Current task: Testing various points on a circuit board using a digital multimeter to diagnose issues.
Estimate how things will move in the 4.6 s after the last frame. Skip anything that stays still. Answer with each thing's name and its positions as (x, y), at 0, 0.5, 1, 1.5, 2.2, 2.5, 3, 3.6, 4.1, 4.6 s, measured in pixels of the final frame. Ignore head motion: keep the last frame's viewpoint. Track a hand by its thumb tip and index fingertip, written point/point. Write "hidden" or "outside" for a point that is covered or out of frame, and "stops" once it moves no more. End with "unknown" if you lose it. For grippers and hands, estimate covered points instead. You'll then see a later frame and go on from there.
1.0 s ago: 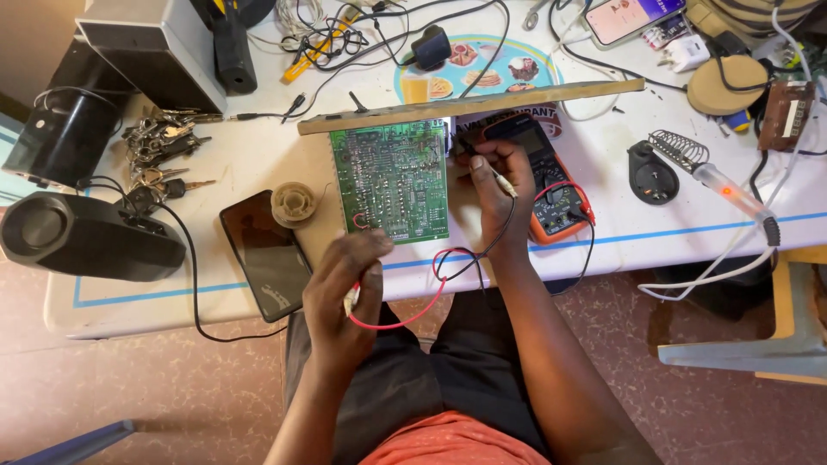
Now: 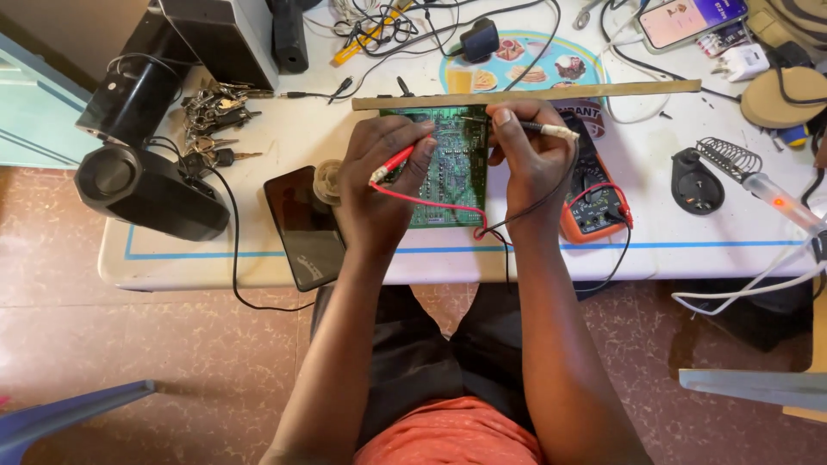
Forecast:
black multimeter probe: (530, 127) (494, 151) (488, 149) stops
right hand: (498, 114)/(494, 114) (485, 135)/(493, 136) (475, 133)/(483, 135) (466, 132)/(475, 132) (461, 130)/(470, 128) (462, 133)/(471, 132) (463, 136)/(472, 134) (466, 141)/(475, 144) stops

